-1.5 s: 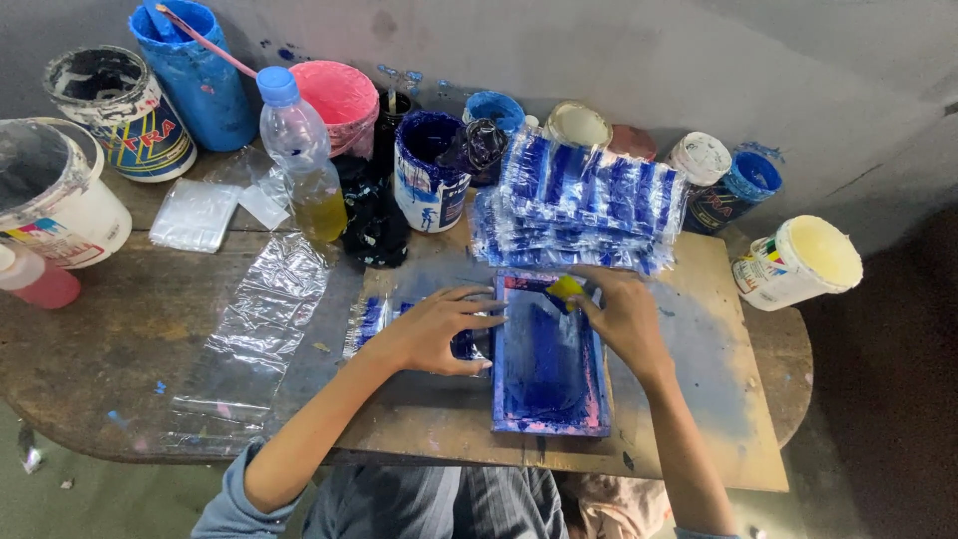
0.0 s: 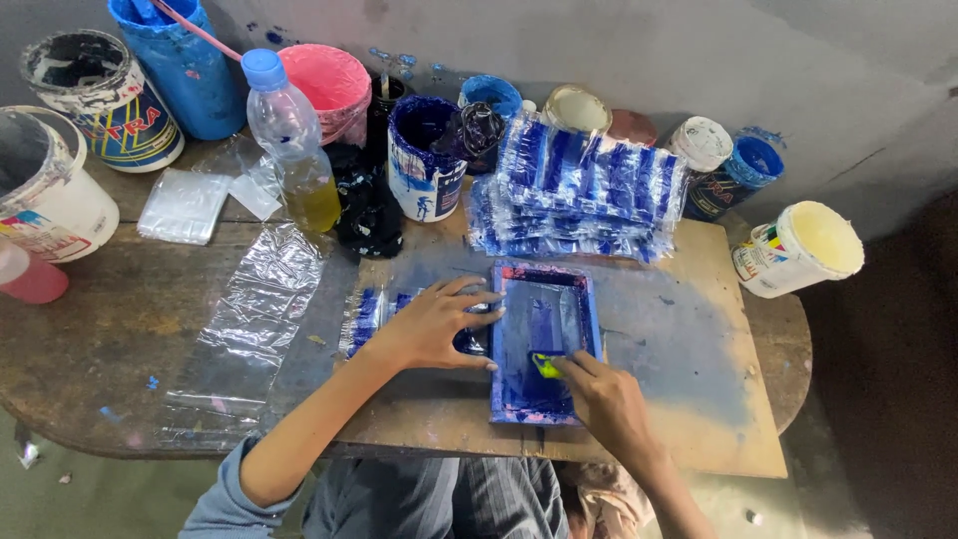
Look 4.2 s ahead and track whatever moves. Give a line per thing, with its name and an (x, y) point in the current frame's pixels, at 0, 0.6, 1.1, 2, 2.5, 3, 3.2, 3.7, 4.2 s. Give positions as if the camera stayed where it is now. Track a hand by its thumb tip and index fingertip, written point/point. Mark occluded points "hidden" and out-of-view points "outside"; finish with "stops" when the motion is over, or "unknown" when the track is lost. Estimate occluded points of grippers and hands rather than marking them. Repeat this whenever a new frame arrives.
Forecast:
blue screen printing frame: (545, 344) (545, 344) (545, 344) (551, 347) (562, 338) (602, 319) (657, 309) (708, 318) (706, 303)
small yellow squeegee: (546, 364) (590, 338) (589, 295) (585, 298) (592, 295) (623, 290) (695, 281) (748, 289) (738, 270)
left hand: (492, 371)/(502, 313) (492, 340)/(501, 302) (354, 267)/(355, 271) (357, 293)/(344, 294) (362, 294)/(349, 292) (371, 294)/(359, 294) (376, 285)/(358, 284) (368, 284)/(370, 281) (371, 281)/(371, 279)
right hand: (565, 376)/(556, 361) (589, 348)/(596, 332) (590, 295)/(603, 279) (592, 334)/(595, 303) (599, 329)/(604, 295) (621, 327)/(625, 294) (684, 309)/(695, 292) (754, 317)/(756, 290) (746, 297)/(753, 271)

